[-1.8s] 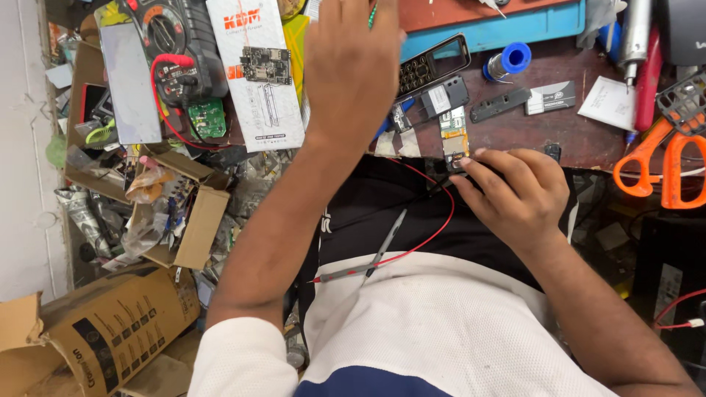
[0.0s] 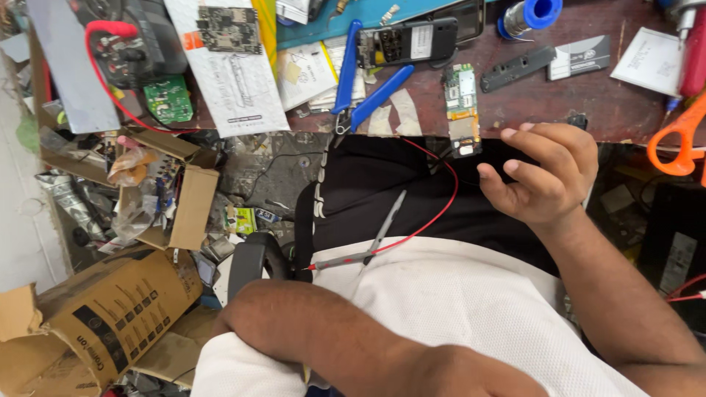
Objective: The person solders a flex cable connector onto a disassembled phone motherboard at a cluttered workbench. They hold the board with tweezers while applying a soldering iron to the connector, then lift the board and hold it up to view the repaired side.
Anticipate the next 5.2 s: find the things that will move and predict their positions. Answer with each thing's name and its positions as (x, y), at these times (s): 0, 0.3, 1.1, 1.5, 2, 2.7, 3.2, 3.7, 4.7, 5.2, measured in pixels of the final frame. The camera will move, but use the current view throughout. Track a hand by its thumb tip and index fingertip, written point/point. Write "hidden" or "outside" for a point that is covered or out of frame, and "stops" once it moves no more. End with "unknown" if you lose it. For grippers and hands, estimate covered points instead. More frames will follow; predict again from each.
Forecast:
green phone motherboard with orange flex cable: (462, 110) (462, 110) (469, 98) (468, 97) (465, 97) (466, 91) (466, 92) (466, 91) (470, 97) (469, 99)
left hand: outside outside (466, 136)/(463, 116) (470, 129)/(466, 121) (469, 126)/(468, 120) (467, 132)/(470, 122) (472, 131)/(464, 127) (469, 133)/(463, 124) (473, 132)/(462, 130) (463, 125)/(461, 121)
right hand: (473, 161)/(512, 162) (484, 150)/(520, 157) (479, 148)/(509, 153) (481, 145)/(508, 151) (480, 143)/(504, 150) (482, 138)/(485, 123) (482, 137)/(490, 132) (479, 135)/(483, 126) (533, 130)/(538, 126) (675, 37)/(696, 12)

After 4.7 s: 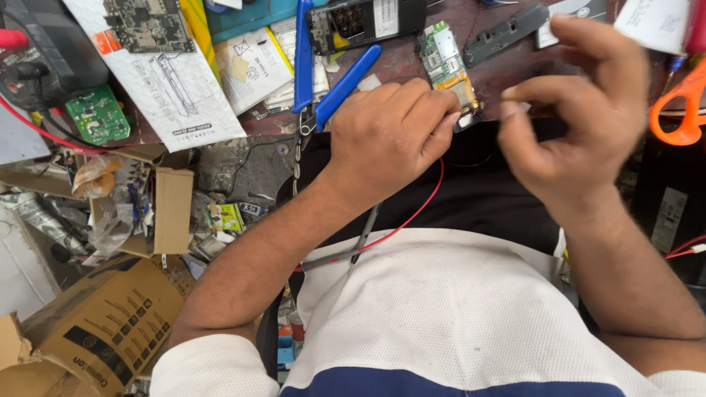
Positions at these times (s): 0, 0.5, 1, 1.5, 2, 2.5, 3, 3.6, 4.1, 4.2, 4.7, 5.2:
metal tweezers: hidden hidden (683, 67) (419, 246) (374, 132) (365, 128) (364, 131) (372, 139) (368, 155) (370, 156) (365, 145) (363, 141)
left hand: (455, 114)/(444, 113) (443, 107)/(441, 103) (448, 124)/(441, 114) (457, 222)/(452, 195) (440, 131)/(429, 113) (442, 127)/(429, 117) (441, 128)/(431, 114) (448, 130)/(437, 114) (447, 133)/(425, 119) (447, 134)/(426, 121) (441, 129)/(423, 122) (437, 130)/(424, 124)
right hand: (521, 103)/(526, 99) outside (644, 52)/(683, 12) (415, 283)/(396, 267) (473, 148)/(508, 130) (462, 139)/(506, 139) (459, 140)/(506, 136) (459, 138)/(504, 136) (456, 136)/(501, 133) (456, 136)/(501, 133) (489, 134)/(503, 115) (469, 124)/(477, 111)

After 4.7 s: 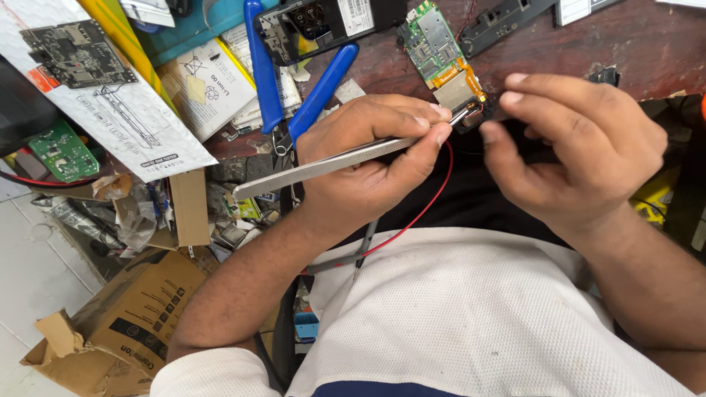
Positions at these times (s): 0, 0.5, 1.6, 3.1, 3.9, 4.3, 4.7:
metal tweezers: (353, 158) (350, 152) (356, 157) (346, 138) (357, 170) (355, 175) (368, 188)
left hand: (441, 130)/(418, 127) (436, 132)/(420, 128) (441, 143)/(421, 138) (445, 122)/(421, 129) (448, 135)/(427, 137) (453, 134)/(429, 138) (458, 132)/(432, 144)
right hand: (500, 127)/(517, 106) (476, 117)/(485, 104) (482, 125)/(494, 108) (531, 124)/(528, 110) (496, 142)/(516, 117) (494, 142)/(514, 115) (489, 142)/(514, 116)

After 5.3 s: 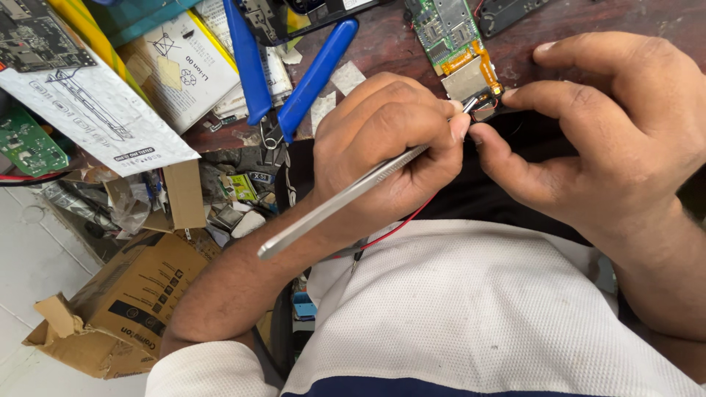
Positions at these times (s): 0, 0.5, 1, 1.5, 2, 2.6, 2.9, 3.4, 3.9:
left hand: (473, 118)/(444, 132) (472, 118)/(446, 127) (472, 122)/(449, 123) (468, 129)/(436, 130) (460, 127)/(433, 135) stops

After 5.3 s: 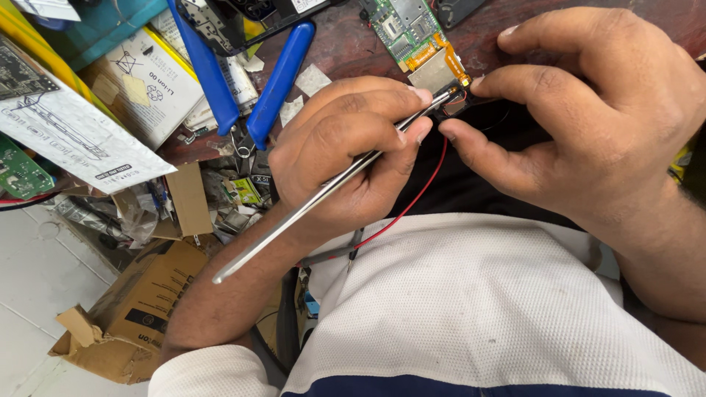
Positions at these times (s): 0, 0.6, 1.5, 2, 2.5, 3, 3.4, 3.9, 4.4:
green phone motherboard with orange flex cable: (421, 52) (420, 51) (420, 43) (427, 40) (423, 38) stops
metal tweezers: (334, 185) (339, 192) (350, 156) (356, 149) (349, 146) (343, 158) (350, 168) (352, 175) (352, 175)
black-handled soldering iron: hidden hidden hidden hidden hidden outside (622, 49) (602, 69) (598, 70)
left hand: (430, 122)/(393, 134) (431, 124)/(398, 135) (423, 109)/(397, 124) (429, 103)/(409, 111) (424, 105)/(401, 114) (422, 111)/(394, 122) (426, 114)/(394, 131) (429, 113)/(398, 133) (431, 114)/(400, 134)

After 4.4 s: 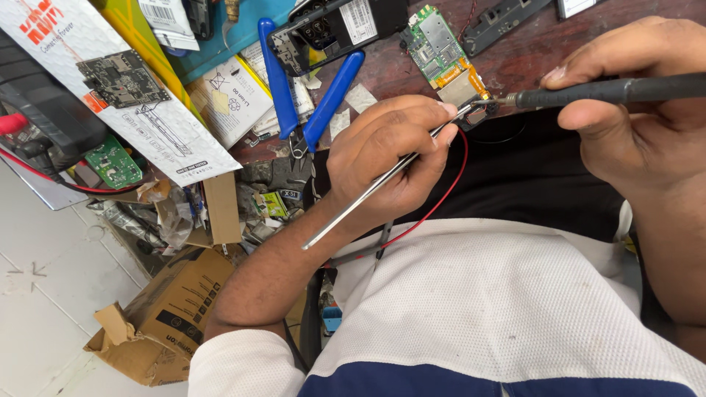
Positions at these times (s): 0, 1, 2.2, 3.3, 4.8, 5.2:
green phone motherboard with orange flex cable: (448, 66) (451, 70) (450, 70) (448, 77) (441, 79) (440, 80)
metal tweezers: (386, 178) (396, 188) (376, 160) (375, 168) (347, 169) (338, 173)
black-handled soldering iron: (607, 93) (609, 91) (635, 55) (633, 53) (546, 126) (541, 132)
left hand: (457, 127)/(429, 143) (461, 132)/(433, 144) (461, 126)/(428, 125) (455, 137)/(428, 136) (428, 143)/(397, 142) (419, 144)/(386, 146)
right hand: (556, 127)/(573, 79) (559, 129)/(582, 84) (570, 123)/(608, 82) (563, 124)/(614, 89) (467, 143)/(514, 160) (468, 146)/(507, 160)

